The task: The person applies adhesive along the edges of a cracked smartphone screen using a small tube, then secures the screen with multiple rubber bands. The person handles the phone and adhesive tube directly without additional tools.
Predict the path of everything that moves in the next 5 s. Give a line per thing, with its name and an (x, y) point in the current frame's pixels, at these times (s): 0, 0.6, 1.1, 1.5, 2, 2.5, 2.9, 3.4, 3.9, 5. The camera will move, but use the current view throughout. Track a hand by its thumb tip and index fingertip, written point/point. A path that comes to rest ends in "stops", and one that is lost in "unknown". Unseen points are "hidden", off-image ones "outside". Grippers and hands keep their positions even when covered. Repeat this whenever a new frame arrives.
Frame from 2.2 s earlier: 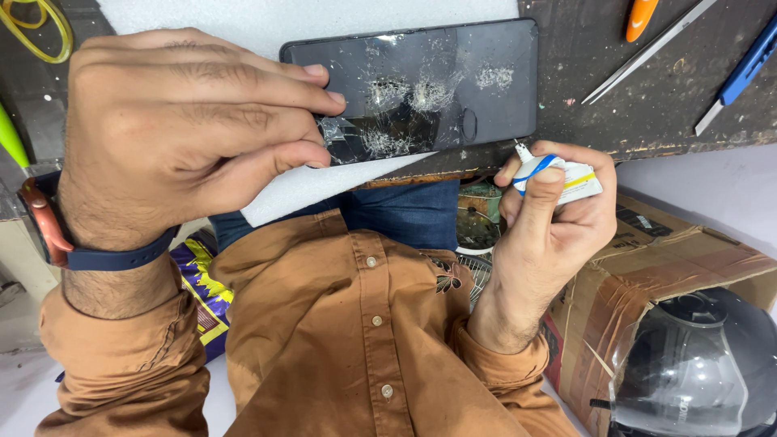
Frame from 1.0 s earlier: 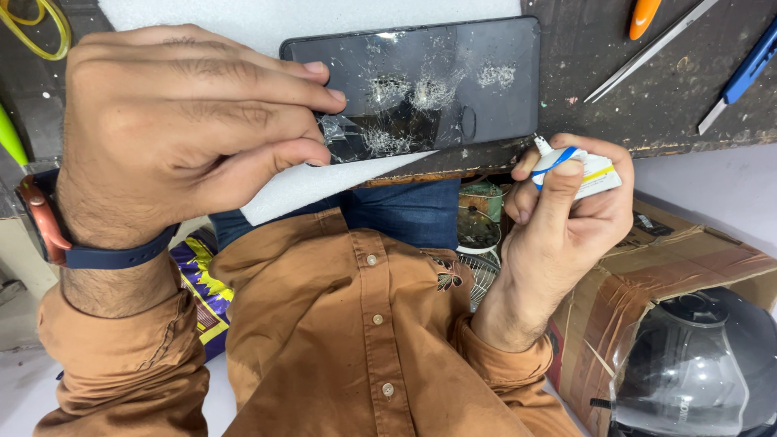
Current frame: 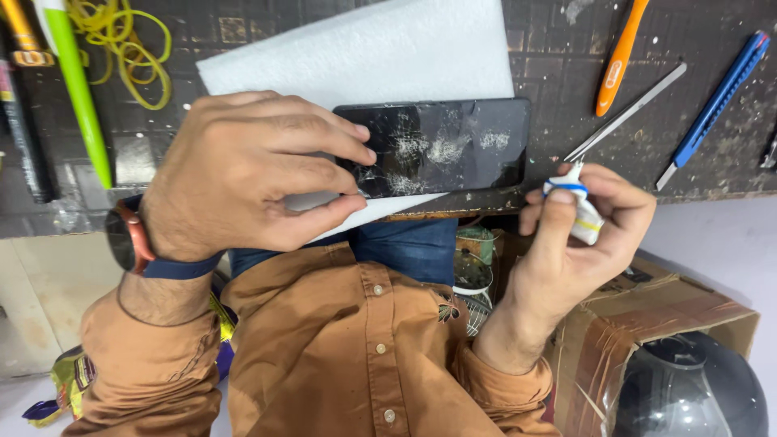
cracked black smartphone: (427, 148) (423, 131) (449, 128) (466, 133) stops
white and blue adhesive tube: (575, 204) (603, 145) outside outside (467, 123) (514, 161) (588, 126) (628, 162) (610, 161) (590, 173)
small white tube cap: hidden outside outside outside outside outside (603, 188) (566, 184) (571, 182) (602, 186)
left hand: (357, 196)/(340, 193) (345, 191)/(314, 170) (361, 181)/(336, 165) (546, 312)/(553, 195) (484, 139)/(480, 51) (523, 160)/(541, 99) (601, 134)/(612, 70) (655, 184)/(681, 113) (638, 181)/(667, 116) (620, 196)/(649, 127)
right hand: (565, 187)/(587, 193) (606, 140)/(623, 107) (745, 91)/outside (723, 109)/outside outside outside outside outside outside outside

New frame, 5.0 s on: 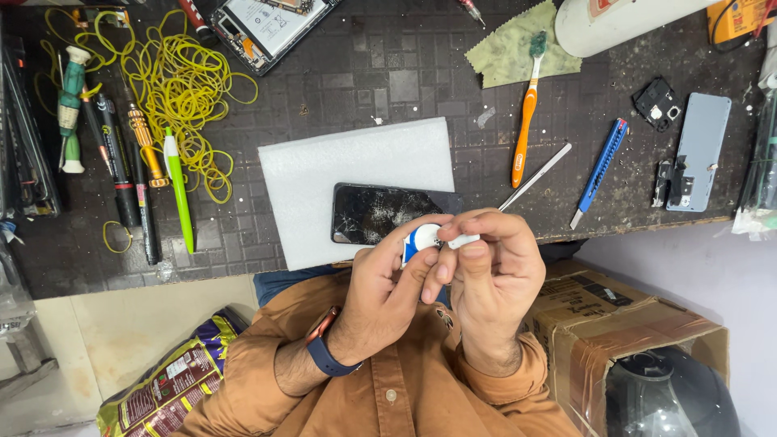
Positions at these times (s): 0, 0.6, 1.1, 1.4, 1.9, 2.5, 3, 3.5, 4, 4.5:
cracked black smartphone: (392, 215) (392, 215) (392, 215) (392, 215) (392, 215) (392, 215) (403, 212) (405, 217) (405, 220) (409, 228)
white and blue adhesive tube: (420, 243) (419, 245) (417, 253) (418, 258) (435, 272) (586, 127) (578, 127) stops
small white tube cap: (463, 240) (463, 245) (458, 253) (449, 261) (474, 278) (563, 127) (546, 118) stops
left hand: (434, 251)/(449, 221) (433, 254)/(446, 222) (428, 261)/(435, 222) (435, 268)/(434, 222) (443, 280)/(450, 224) (435, 256)/(417, 195) (385, 246)/(371, 169) (384, 248)/(374, 178) (386, 253)/(380, 187) (389, 230)/(376, 204)
right hand: (477, 241)/(470, 226) (477, 247)/(469, 234) (470, 257)/(471, 245) (456, 265)/(468, 256) (454, 267)/(461, 262) (558, 154)/(561, 143) (457, 219)/(478, 181) (427, 253)/(449, 189) (426, 253)/(452, 191) (440, 251)/(464, 198)

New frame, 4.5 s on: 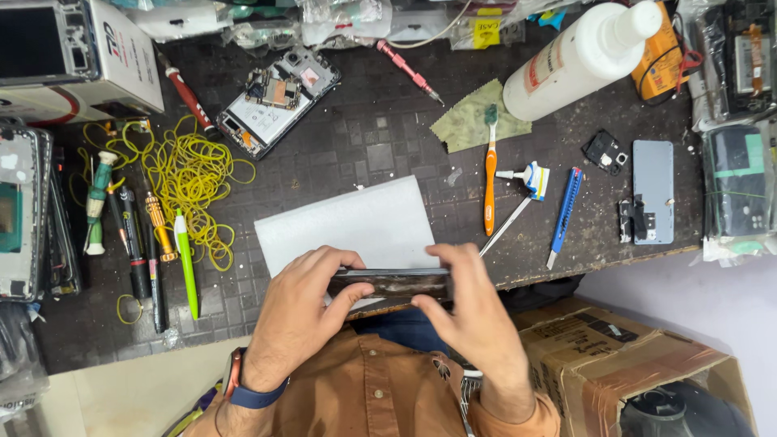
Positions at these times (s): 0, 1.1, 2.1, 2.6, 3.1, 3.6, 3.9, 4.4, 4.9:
cracked black smartphone: (390, 283) (396, 286) (405, 286) (405, 284) (424, 308) (391, 288) (387, 279) (306, 306) (399, 366)
left hand: (367, 286)/(354, 263) (398, 300)/(387, 287) (369, 317)/(356, 274) (350, 286)/(318, 264) (402, 326)/(377, 285) (374, 310)/(351, 277) (355, 282)/(329, 242) (327, 306)/(332, 269) (424, 388)/(443, 345)
right hand: (418, 303)/(434, 251) (434, 309)/(417, 283) (439, 317)/(429, 294) (450, 315)/(439, 292) (482, 323)/(462, 302) (464, 275)/(453, 254) (452, 285)/(445, 269) (414, 288)/(395, 292) (153, 354)/(133, 338)

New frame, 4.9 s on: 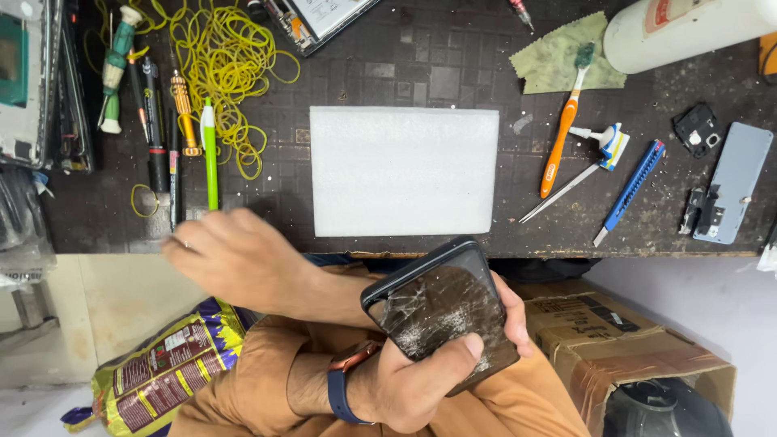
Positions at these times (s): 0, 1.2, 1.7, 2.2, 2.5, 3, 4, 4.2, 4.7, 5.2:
cracked black smartphone: (439, 316) (388, 264) (437, 237) (437, 238) (447, 260) (401, 259) (432, 235) (422, 258) (425, 232) (452, 222)
yellow rubber band: (144, 200) (448, 190) hidden hidden hidden (521, 197) (433, 215) (444, 252) (477, 238) (441, 214)
left hand: (475, 346)/(505, 304) (418, 289)/(433, 206) (446, 250)/(482, 242) (449, 251)/(483, 237) (450, 274)/(493, 257) (404, 277)/(437, 258) (413, 206)/(440, 193) (416, 203)/(443, 164) (429, 197)/(442, 151) (433, 198)/(434, 156)
right hand: (172, 253)/(151, 230) (460, 182)/(448, 193) (496, 180)/(468, 187) (574, 177)/(472, 159) (544, 190)/(459, 195) (659, 173)/(631, 166) (414, 310)/(441, 252) (431, 345)/(456, 270) (480, 295)/(510, 285) (474, 285)/(495, 280)

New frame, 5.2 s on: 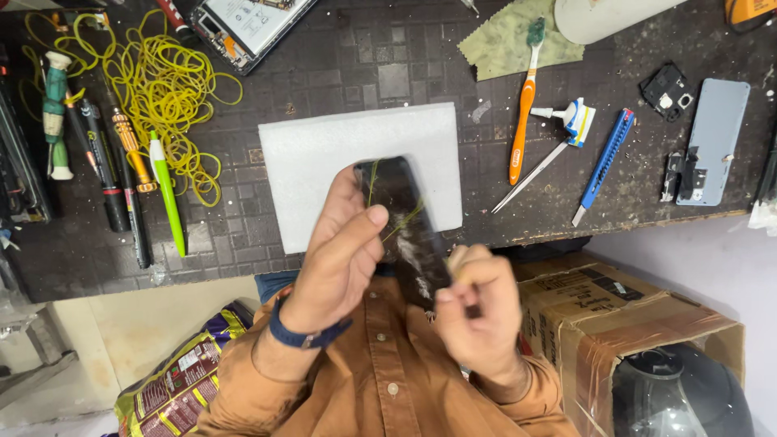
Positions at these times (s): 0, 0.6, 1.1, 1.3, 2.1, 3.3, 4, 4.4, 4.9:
cracked black smartphone: (404, 233) (357, 225) (329, 212) (341, 218) (399, 271) (398, 275) (371, 279) (389, 314) (393, 317)
yellow rubber band: (401, 222) (413, 249) (326, 211) (339, 212) (415, 272) (405, 286) (375, 290) (386, 325) (402, 314)
yellow rubber band: (225, 87) (225, 87) (225, 87) (225, 87) (225, 87) hidden hidden (402, 212) (393, 267)
left hand: (377, 213)/(380, 166) (361, 208)/(356, 169) (285, 202)/(316, 146) (309, 207)/(345, 149) (411, 323)/(454, 277) (361, 329)/(420, 291) (312, 258)/(414, 258) (357, 277)/(408, 214) (371, 273)/(405, 217)
right hand: (439, 292)/(457, 286) (407, 301)/(419, 276) (405, 311)/(413, 300) (387, 306)/(400, 275) (256, 193)/(243, 169) (207, 90)/(196, 72) (416, 142)/(408, 182) (448, 206)/(397, 220) (439, 254)/(394, 275)

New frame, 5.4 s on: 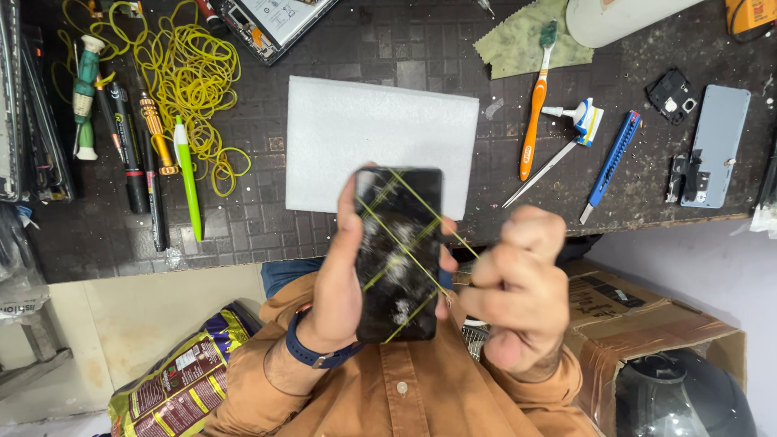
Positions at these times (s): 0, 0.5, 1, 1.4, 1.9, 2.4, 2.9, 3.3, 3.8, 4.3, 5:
cracked black smartphone: (398, 255) (395, 258) (425, 264) (383, 263) (326, 232) (369, 241) (382, 231) (341, 231) (326, 233) stops
yellow rubber band: (401, 255) (388, 251) (426, 249) (383, 246) (318, 242) (366, 249) (350, 257) (336, 264) (318, 248) stops
yellow rubber band: (427, 249) (423, 252) (431, 226) (396, 238) (355, 252) (378, 263) (366, 270) (356, 276) (341, 284) (341, 279) (349, 283)
left hand: (342, 212)/(376, 163) (352, 209)/(397, 192) (388, 209)/(425, 197) (405, 240)/(408, 199) (276, 195)/(367, 165) (343, 197)/(380, 190) (406, 226)/(382, 173) (334, 203)/(383, 159) (277, 191)/(380, 155) (275, 198)/(353, 156) (263, 201)/(342, 154)
right hand: (486, 351)/(457, 302) (428, 355)/(460, 306) (401, 373)/(438, 292) (368, 357)/(395, 289) (371, 334)/(422, 294) (375, 335)/(416, 298) (348, 330)/(372, 303) (367, 308)/(386, 291) (369, 315)/(394, 304) (379, 314)/(412, 307) (385, 306)/(407, 313)

